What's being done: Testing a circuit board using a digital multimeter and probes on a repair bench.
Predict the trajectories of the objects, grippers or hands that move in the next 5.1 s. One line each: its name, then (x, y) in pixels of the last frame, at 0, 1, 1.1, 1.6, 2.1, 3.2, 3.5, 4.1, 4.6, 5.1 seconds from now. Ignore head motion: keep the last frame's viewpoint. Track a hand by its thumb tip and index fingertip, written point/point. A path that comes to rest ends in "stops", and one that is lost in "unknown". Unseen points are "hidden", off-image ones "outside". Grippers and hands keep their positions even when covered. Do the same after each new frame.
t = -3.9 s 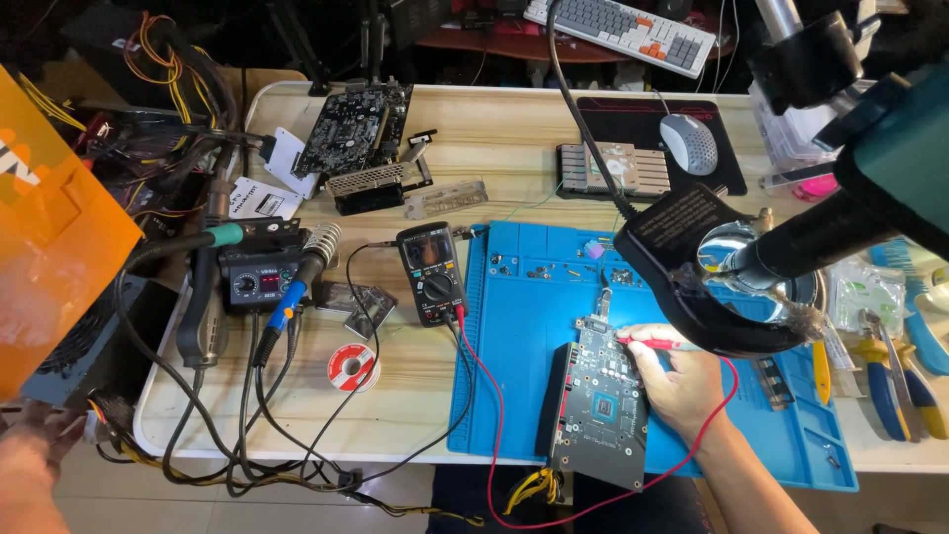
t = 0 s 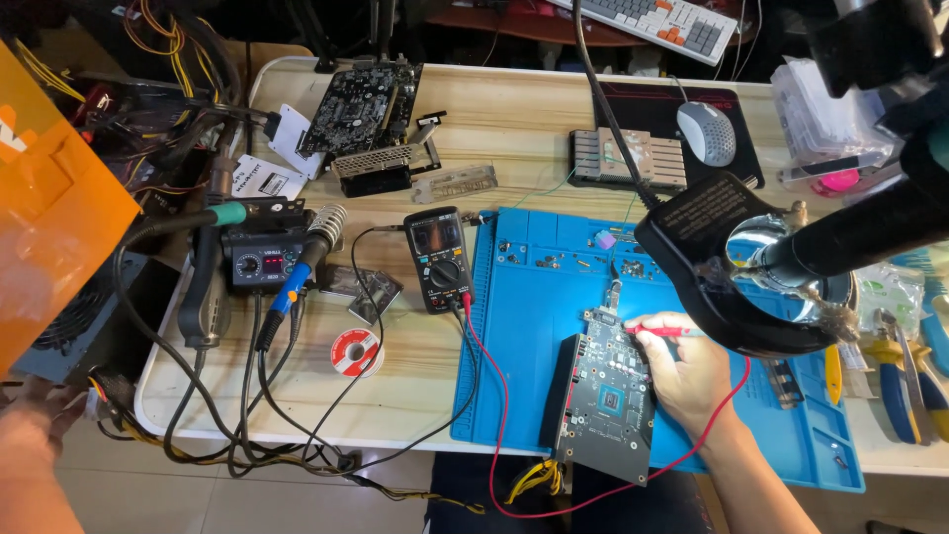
red multimeter probe: (667, 332) (669, 332) (668, 330) (640, 326) (666, 326) (664, 329) (658, 322) (654, 344) stops
left hand: (52, 424)/(55, 409) (27, 430)/(56, 423) (51, 427)/(61, 413) unknown
right hand: (643, 332)/(629, 334) (641, 329)/(641, 320) (646, 326)/(645, 317) (636, 322)/(636, 311) (645, 324)/(638, 312) (642, 321)/(634, 312) (630, 327)/(631, 303) (632, 334)/(625, 322) (637, 333)/(631, 333) (637, 332)/(631, 340)

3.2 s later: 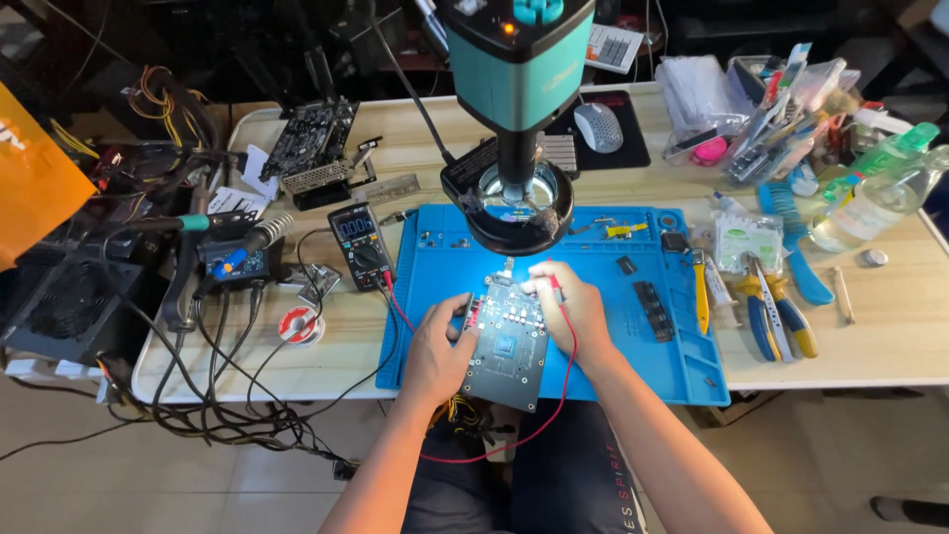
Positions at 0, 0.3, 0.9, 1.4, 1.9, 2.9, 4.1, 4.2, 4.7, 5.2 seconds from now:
red multimeter probe: (555, 286) (553, 282) (567, 308) (566, 306) (565, 303) (562, 303) (566, 284) (564, 283) (562, 294) (566, 301)
left hand: (472, 332)/(468, 298) (476, 324)/(471, 294) (475, 325)/(470, 296) (477, 326)/(470, 297) (476, 326)/(470, 297) (476, 327)/(470, 299) (468, 326)/(463, 302) (463, 325)/(458, 298) (456, 316)/(454, 287) (542, 391)/(472, 292)
right hand: (535, 281)/(529, 274) (528, 288)/(531, 270) (548, 301)/(543, 293) (549, 298)/(545, 300) (545, 297)/(544, 305) (543, 299)/(540, 286) (543, 274)/(545, 267) (538, 273)/(541, 270) (542, 289)/(538, 284) (543, 295)/(539, 284)

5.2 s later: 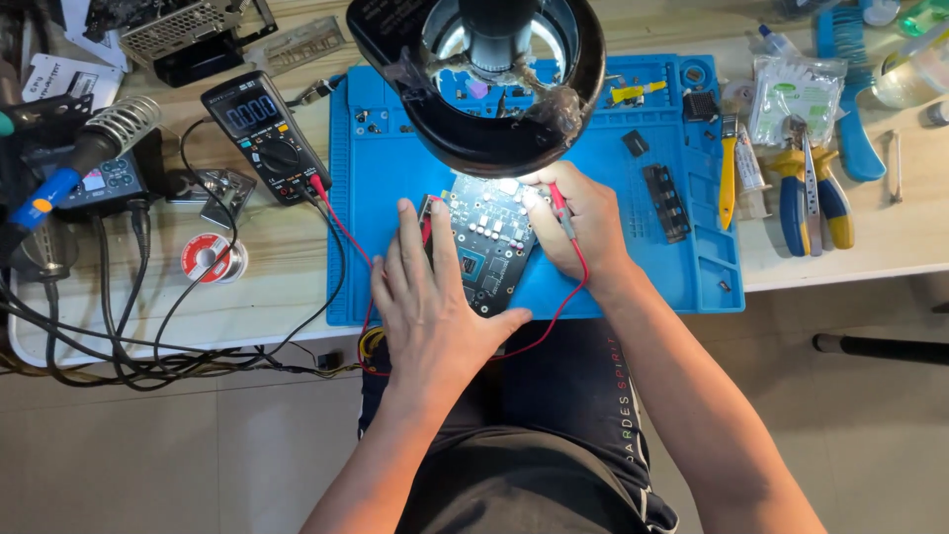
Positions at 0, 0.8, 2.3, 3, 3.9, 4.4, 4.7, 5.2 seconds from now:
black graphics card with red edge: (477, 249) (478, 249) (482, 249) (486, 246) (458, 252) (462, 253) (467, 251) (471, 251)
red multimeter probe: (559, 203) (557, 205) (576, 191) (586, 194) (594, 185) (585, 191) (569, 192) (560, 197)
left hand: (530, 315)/(436, 208) (518, 303)/(442, 211) (515, 308)/(466, 225) (515, 308)/(467, 227) (397, 219)/(455, 229) (417, 232)/(434, 214) (416, 234)/(425, 207) (501, 321)/(431, 232)
right hand: (529, 197)/(524, 183) (528, 194)/(522, 182) (559, 185)/(541, 169) (566, 186)/(555, 178) (581, 176)/(566, 154) (570, 180)/(559, 157) (544, 179)/(542, 180) (540, 191)/(537, 180)

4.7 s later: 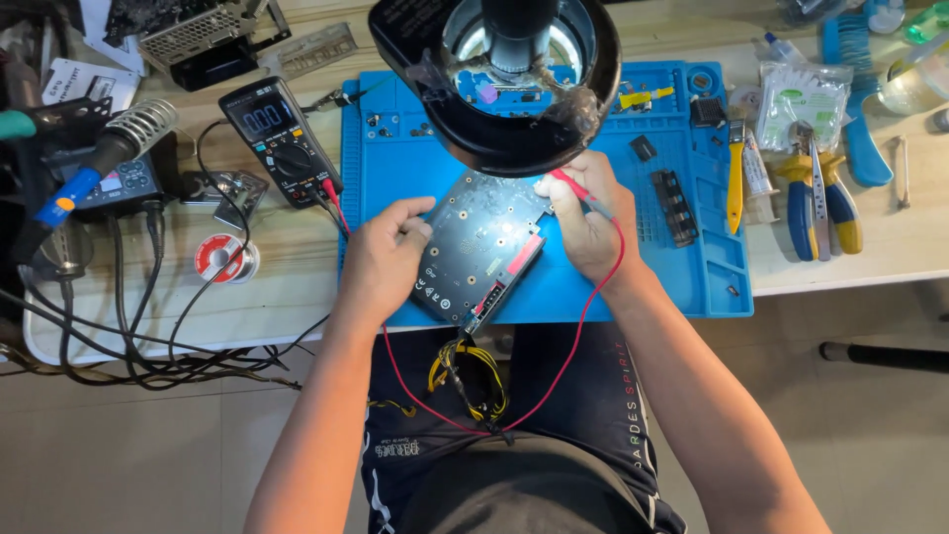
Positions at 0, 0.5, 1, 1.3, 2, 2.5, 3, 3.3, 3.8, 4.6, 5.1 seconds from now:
red multimeter probe: (577, 190) (567, 196) (562, 197) (550, 201) (552, 198) (549, 202) (549, 204) (590, 196) (581, 208) (592, 217) (583, 212)
left hand: (425, 232)/(434, 206) (509, 317)/(440, 229) (498, 320)/(441, 234) (498, 321)/(438, 236) (496, 320)/(431, 239) (495, 321)/(432, 239) (497, 320)/(436, 234) (495, 322)/(438, 227) (484, 324)/(447, 233) stops
right hand: (552, 177)/(550, 178) (547, 191)/(544, 180) (540, 192)/(537, 188) (530, 199)/(515, 180) (531, 193)/(520, 180) (532, 199)/(521, 192) (529, 200)/(517, 197) (568, 179)/(559, 180) (559, 187)/(546, 187) (571, 200)/(545, 192) (567, 201)/(545, 185)

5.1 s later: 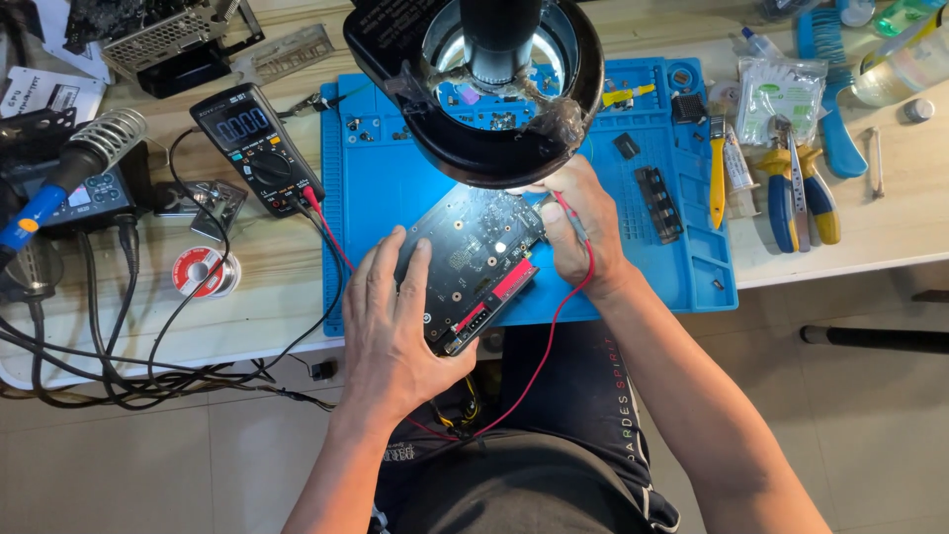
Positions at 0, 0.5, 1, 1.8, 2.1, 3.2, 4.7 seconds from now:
red multimeter probe: (568, 214) (555, 210) (536, 201) stops
right hand: (551, 203)/(528, 187) (525, 198)/(509, 164) (521, 198)/(515, 171) (520, 206)/(508, 195) (522, 208)/(509, 194) (523, 206)/(510, 199) (525, 203)/(516, 189)

